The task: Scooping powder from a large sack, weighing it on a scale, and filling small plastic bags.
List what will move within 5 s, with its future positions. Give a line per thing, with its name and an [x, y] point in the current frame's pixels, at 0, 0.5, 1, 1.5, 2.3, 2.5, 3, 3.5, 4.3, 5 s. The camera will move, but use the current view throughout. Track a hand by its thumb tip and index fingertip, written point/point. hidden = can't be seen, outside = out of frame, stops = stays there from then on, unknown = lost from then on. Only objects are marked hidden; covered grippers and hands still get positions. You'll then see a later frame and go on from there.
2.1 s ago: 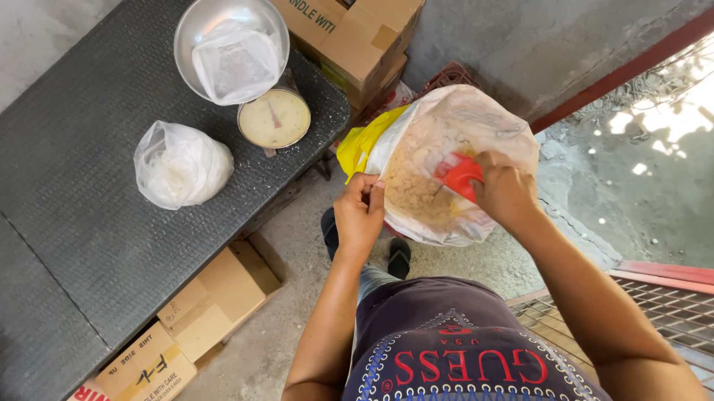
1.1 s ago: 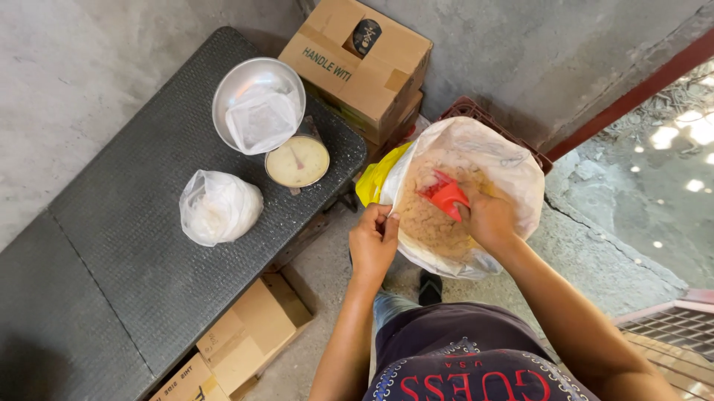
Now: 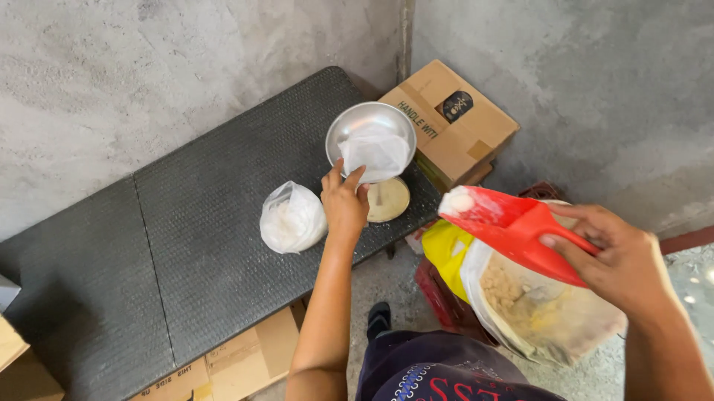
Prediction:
red plastic scoop: [515, 228] [381, 152] [374, 139] [451, 178] [587, 326] [575, 322] [529, 304] [528, 300] [530, 291] [558, 297]
large yellow and white sack of powder: [524, 290] [524, 290] [524, 290] [524, 290] [539, 283] [540, 282] [536, 282] [533, 279] [550, 277] [554, 284]
left hand: [364, 188]/[362, 167] [351, 165]/[354, 140] [344, 159]/[348, 137] [358, 163]/[356, 149] [512, 287]/[505, 255] [504, 290]/[499, 260] [495, 286]/[497, 259] [493, 283]/[496, 259] [497, 282]/[500, 258] [500, 288]/[500, 262]
right hand: [549, 239]/[558, 210] [397, 157]/[397, 137] [390, 142]/[388, 131] [474, 183]/[483, 163] [602, 338]/[614, 332] [582, 332]/[594, 329] [538, 313]/[551, 315] [534, 314]/[547, 319] [533, 304]/[545, 310] [573, 319]/[583, 318]

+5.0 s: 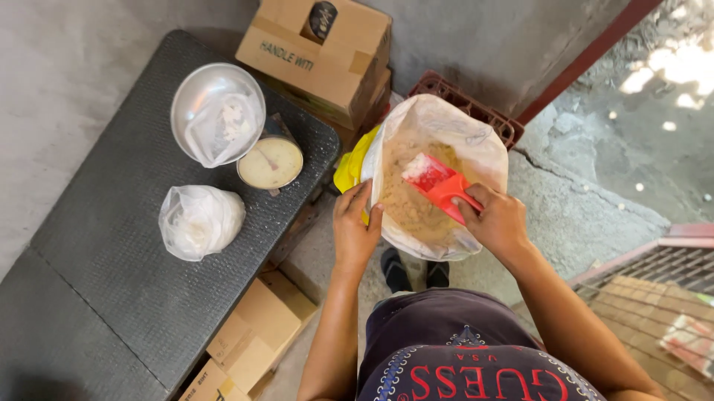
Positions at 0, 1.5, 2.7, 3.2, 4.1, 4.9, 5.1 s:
red plastic scoop: [440, 186] [185, 121] [452, 176] [442, 210] [420, 204] [418, 196] [420, 194]
large yellow and white sack of powder: [431, 176] [319, 191] [418, 193] [440, 178] stops
small clear plastic bag: [223, 126] [207, 127] [223, 124] stops
left hand: [379, 205]/[368, 181] [187, 153]/[170, 133] [360, 190]/[349, 169] [380, 206]/[373, 182] [374, 207]/[371, 183] stops
right hand: [456, 201]/[467, 195] [197, 124]/[202, 110] [482, 187]/[491, 183] [454, 216]/[464, 208] [432, 207]/[443, 200] stops

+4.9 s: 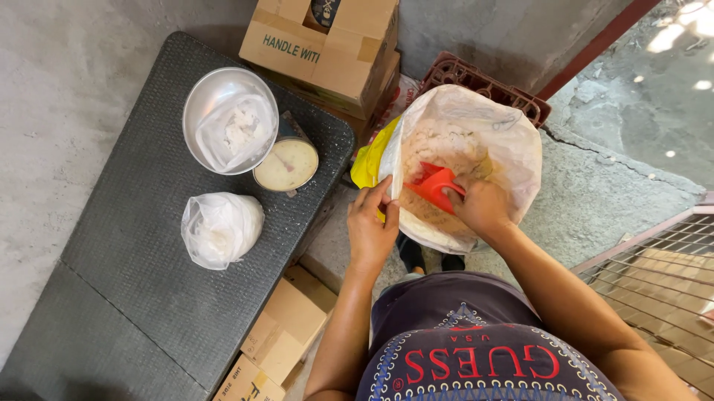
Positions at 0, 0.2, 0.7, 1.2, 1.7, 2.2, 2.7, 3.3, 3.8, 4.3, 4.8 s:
red plastic scoop: [436, 185] [439, 184] [470, 185] [416, 185] [250, 155] [181, 148] [190, 136] [339, 171] [492, 196] [472, 176] [457, 168]
large yellow and white sack of powder: [455, 167] [455, 167] [456, 169] [430, 174] [430, 174] [430, 174] [430, 174] [430, 174] [441, 155] [457, 163] [460, 166]
small clear plastic bag: [234, 130] [234, 130] [234, 130] [234, 130] [228, 139] [220, 137] [205, 135] [230, 125] stops
left hand: [395, 203]/[390, 179] [394, 202]/[390, 178] [402, 205]/[393, 184] [303, 218]/[283, 203] [215, 188]/[185, 171] [194, 176]/[178, 154] [180, 173]/[153, 152] [279, 191]/[270, 169] [403, 187]/[385, 156] [407, 180]/[389, 148] [405, 182]/[390, 147]
right hand: [447, 192]/[457, 184] [452, 193]/[462, 187] [496, 202]/[507, 193] [453, 189]/[459, 168] [264, 152]/[275, 130] [194, 150]/[197, 136] [203, 139]/[209, 120] [364, 186]/[373, 176] [516, 215]/[529, 204] [481, 187]/[494, 182] [467, 181]/[480, 178]

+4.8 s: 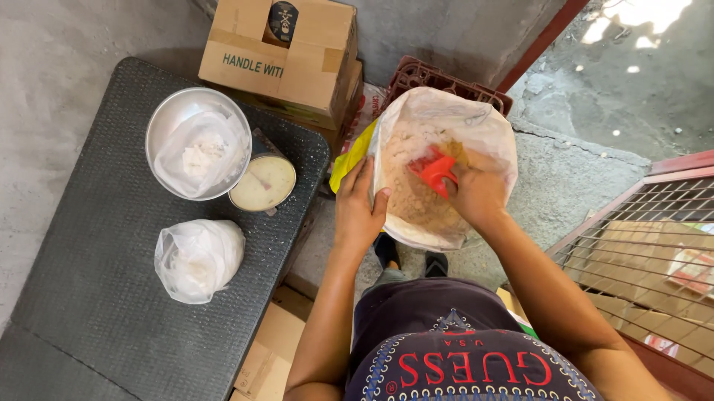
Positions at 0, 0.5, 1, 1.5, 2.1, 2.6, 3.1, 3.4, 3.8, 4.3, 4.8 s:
red plastic scoop: [434, 170] [412, 168] [410, 162] [428, 179] [437, 196] [272, 180] [157, 158] [145, 157] [211, 167] [429, 201] [428, 186]
large yellow and white sack of powder: [435, 167] [436, 168] [437, 169] [431, 166] [422, 160] [422, 160] [422, 160] [422, 160] [422, 160] [422, 160] [426, 168]
small clear plastic bag: [201, 153] [201, 153] [201, 153] [201, 153] [201, 153] [201, 153] [199, 145] [203, 136] [198, 154] stops
left hand: [387, 190]/[368, 158] [379, 193]/[362, 160] [380, 194]/[363, 161] [384, 201]/[361, 167] [357, 229]/[326, 203] [168, 190]/[135, 168] [169, 179]/[162, 149] [159, 175]/[139, 146] [156, 182]/[129, 156] [341, 194]/[323, 165] [378, 193]/[365, 176]
right hand: [446, 182]/[457, 177] [422, 181]/[430, 173] [420, 174]/[430, 166] [445, 193]/[452, 183] [468, 210]/[477, 195] [295, 183]/[305, 162] [174, 163]/[178, 154] [168, 163]/[172, 156] [231, 176]/[239, 161] [452, 204]/[459, 188] [437, 196]/[446, 187]

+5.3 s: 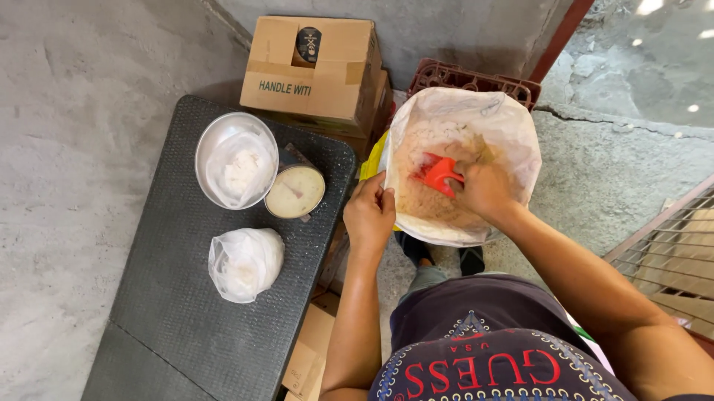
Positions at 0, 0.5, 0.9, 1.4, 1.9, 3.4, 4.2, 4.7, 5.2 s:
red plastic scoop: [438, 174] [436, 173] [436, 173] [443, 177] [461, 177] [206, 180] [194, 174] [316, 151] [469, 158]
large yellow and white sack of powder: [457, 166] [460, 167] [461, 166] [454, 161] [450, 154] [422, 169] [422, 169] [422, 169] [449, 156]
small clear plastic bag: [239, 169] [239, 169] [239, 169] [239, 169] [239, 169] [249, 161] [235, 161] [239, 154] [239, 154]
left hand: [390, 190]/[383, 173] [390, 193]/[386, 175] [392, 193]/[384, 176] [392, 192]/[380, 176] [384, 191]/[373, 179] [207, 203]/[191, 182] [191, 202]/[172, 189] [265, 176]/[250, 159] [392, 174]/[375, 153]
right hand: [448, 183]/[455, 172] [442, 181]/[450, 173] [447, 182]/[455, 173] [462, 185]/[470, 174] [485, 180]/[493, 171] [215, 178]/[207, 164] [211, 177]/[213, 162] [341, 161]/[350, 148] [497, 164]/[509, 158]

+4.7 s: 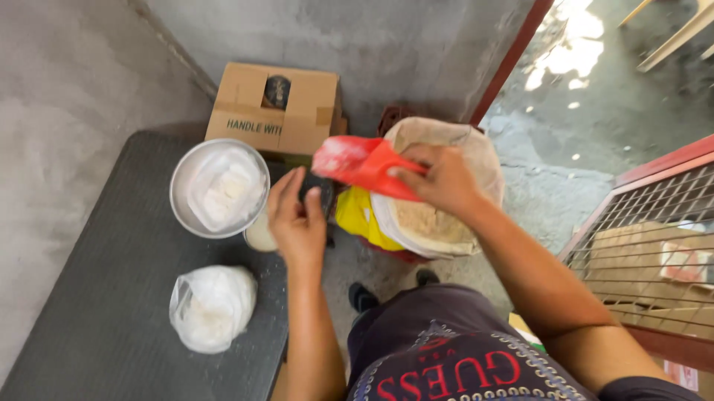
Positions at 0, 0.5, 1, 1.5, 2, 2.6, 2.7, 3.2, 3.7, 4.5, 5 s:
red plastic scoop: [366, 165] [504, 175] [473, 193] [476, 193] [467, 190] [455, 189] [456, 188] [445, 189] [475, 183] [338, 180] [228, 196]
large yellow and white sack of powder: [426, 192] [453, 184] [463, 196] [459, 185] [467, 184] [465, 185] [466, 187] [466, 188] [465, 186] [437, 202] [437, 202]
left hand: [313, 188]/[300, 169] [433, 191]/[417, 170] [454, 228]/[458, 211] [426, 207]/[416, 190] [443, 206]/[427, 189] [439, 206]/[429, 191] [438, 208]/[428, 193] [436, 208]/[428, 193] [429, 198]/[417, 187] [259, 239]/[223, 228] [253, 234]/[217, 223]
right hand: [393, 173]/[399, 163] [532, 180]/[538, 175] [485, 198]/[491, 191] [488, 198]/[491, 188] [480, 197]/[487, 190] [468, 197]/[473, 187] [467, 196]/[469, 184] [457, 193]/[460, 187] [500, 186]/[504, 178] [371, 171]/[372, 153] [244, 195]/[244, 176]

